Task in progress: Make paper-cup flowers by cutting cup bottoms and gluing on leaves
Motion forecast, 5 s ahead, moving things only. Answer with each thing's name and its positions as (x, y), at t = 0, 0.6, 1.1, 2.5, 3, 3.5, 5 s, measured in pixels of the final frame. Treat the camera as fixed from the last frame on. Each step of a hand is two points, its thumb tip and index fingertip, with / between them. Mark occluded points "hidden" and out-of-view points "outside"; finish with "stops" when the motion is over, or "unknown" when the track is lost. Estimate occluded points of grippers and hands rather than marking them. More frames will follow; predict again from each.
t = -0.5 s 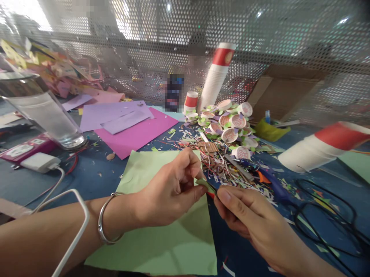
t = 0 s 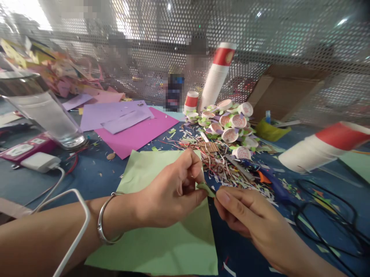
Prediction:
small green paper leaf cutouts: (206, 189) (203, 182) (208, 184) (210, 192) (209, 192) (209, 191) (206, 182)
dark-handled scissors: hidden hidden (230, 179) (231, 196) (229, 192) (225, 188) (220, 183)
left hand: (209, 194)/(194, 180) (210, 188)/(194, 166) (221, 196)/(207, 182) (215, 204)/(210, 201) (209, 204)/(206, 199) (203, 197)/(200, 204) (209, 186)/(204, 196)
right hand: (216, 190)/(227, 224) (223, 178)/(223, 197) (213, 186)/(215, 194) (211, 196)/(212, 195) (209, 194)/(213, 196) (208, 194)/(209, 194) (206, 184)/(207, 187)

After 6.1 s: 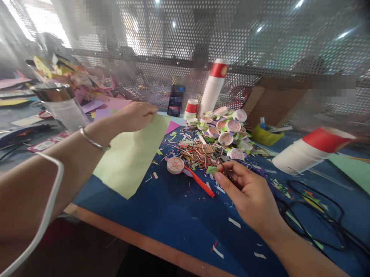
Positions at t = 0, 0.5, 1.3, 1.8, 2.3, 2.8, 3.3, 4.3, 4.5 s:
large light green paper sheet: (133, 152) (142, 132) (138, 134) stops
dark-handled scissors: (230, 177) (229, 178) (223, 169) (221, 172) (222, 172) (219, 165) (221, 164) (223, 177) (224, 178)
left hand: (149, 116)/(147, 120) (159, 121)/(161, 125) (201, 173)/(200, 179) (206, 177)/(203, 181) (208, 176)/(205, 182) (205, 171)/(202, 175) (207, 170)/(198, 175) (206, 165)/(207, 169) (205, 165)/(208, 168)
right hand: (213, 172)/(215, 174) (212, 173)/(212, 175) (211, 169)/(211, 171) (208, 172)/(209, 175) (207, 173)/(210, 175) (205, 169)/(208, 172) (207, 169)/(212, 171) (207, 173)/(207, 171) (205, 174)/(206, 170)

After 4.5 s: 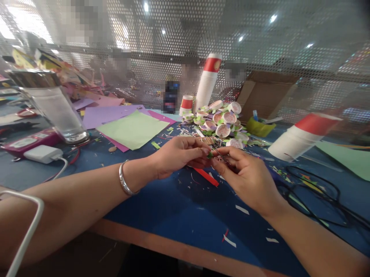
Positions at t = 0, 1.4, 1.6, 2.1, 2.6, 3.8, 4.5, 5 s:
small green paper leaf cutouts: (210, 155) (209, 160) (208, 160) (208, 160) (209, 161) (198, 153) (201, 187) (197, 185)
dark-handled scissors: (229, 162) (230, 162) (230, 162) (229, 162) (228, 163) (226, 163) (224, 170) (222, 172)
left hand: (208, 152)/(212, 154) (207, 158)/(212, 148) (207, 160)/(211, 148) (208, 160)/(210, 149) (207, 159)/(209, 147) (197, 154)/(200, 150) (200, 184)/(205, 182) (183, 154)/(183, 145)
right hand: (210, 160)/(209, 157) (213, 159)/(211, 159) (212, 160)/(211, 159) (211, 160)/(211, 160) (210, 163)/(209, 160) (213, 164)/(215, 166) (215, 173)/(215, 171) (213, 174)/(214, 170)

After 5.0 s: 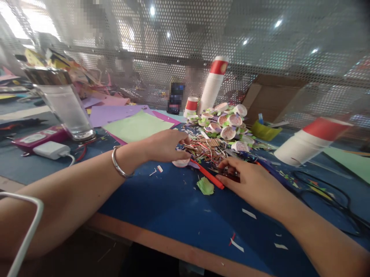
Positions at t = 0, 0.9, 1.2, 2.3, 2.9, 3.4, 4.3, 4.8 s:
paper cup bottom with purple petals: (181, 161) (193, 154) (210, 165) (203, 136) (205, 138) (205, 140) (207, 132) (193, 129)
left hand: (189, 155)/(189, 146) (193, 162)/(206, 141) (215, 165)/(232, 152) (206, 138)/(201, 138) (207, 141)/(201, 140) (209, 143)/(204, 141) (208, 136)/(208, 135) (197, 131)/(196, 128)
right hand: (219, 176)/(220, 172) (218, 175)/(219, 171) (215, 162)/(216, 169) (231, 154)/(223, 151) (231, 153)/(222, 155) (229, 155)/(219, 155) (223, 159)/(218, 160) (225, 169)/(218, 174)

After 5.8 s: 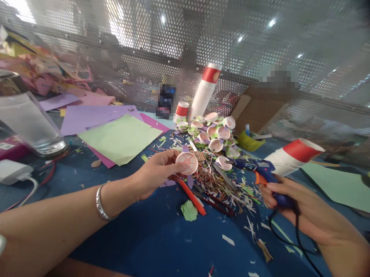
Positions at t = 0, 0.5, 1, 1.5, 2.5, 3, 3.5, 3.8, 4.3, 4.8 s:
paper cup bottom with purple petals: (187, 163) (194, 170) (196, 172) (195, 174) (194, 175) (194, 174) (197, 172) (193, 165) (195, 169) (195, 169)
blue hot glue gun: (265, 174) (256, 169) (259, 179) (263, 184) (262, 185) (263, 185) (262, 184) (272, 184) (268, 186) (269, 186)
left hand: (192, 164)/(187, 165) (197, 172)/(192, 170) (201, 174)/(191, 174) (196, 176)/(191, 175) (193, 176)/(189, 176) (193, 176)/(189, 177) (196, 174)/(194, 173) (195, 169)/(189, 167) (198, 173)/(194, 172) (198, 174)/(195, 172)
right hand: (264, 179)/(272, 191) (247, 177)/(258, 194) (242, 187)/(253, 206) (244, 193)/(241, 200) (244, 193)/(239, 193) (245, 192)/(239, 196) (244, 191)/(242, 197) (248, 192)/(254, 206) (245, 194)/(241, 196) (247, 194)/(241, 196)

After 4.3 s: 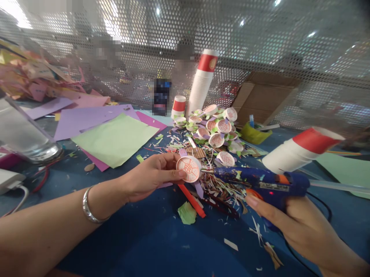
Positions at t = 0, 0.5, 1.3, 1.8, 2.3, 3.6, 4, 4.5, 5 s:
paper cup bottom with purple petals: (188, 169) (189, 170) (189, 170) (189, 166) (186, 167) (182, 167) (186, 173) (190, 182) (190, 182)
blue hot glue gun: (273, 186) (274, 186) (273, 185) (277, 172) (258, 176) (257, 204) hidden hidden hidden
left hand: (192, 174)/(188, 172) (192, 175)/(190, 172) (192, 176)/(190, 173) (188, 168)/(192, 170) (184, 167)/(185, 174) (183, 169)/(187, 169) (185, 174)/(189, 176) (188, 183)/(195, 181) (189, 183)/(197, 181)
right hand: (246, 195)/(241, 197) (248, 195)/(242, 196) (247, 192)/(250, 202) (256, 178)/(271, 203) (247, 176)/(266, 195) (196, 213)/(192, 220) (218, 195)/(211, 195) (214, 197)/(207, 195) (213, 198)/(205, 197)

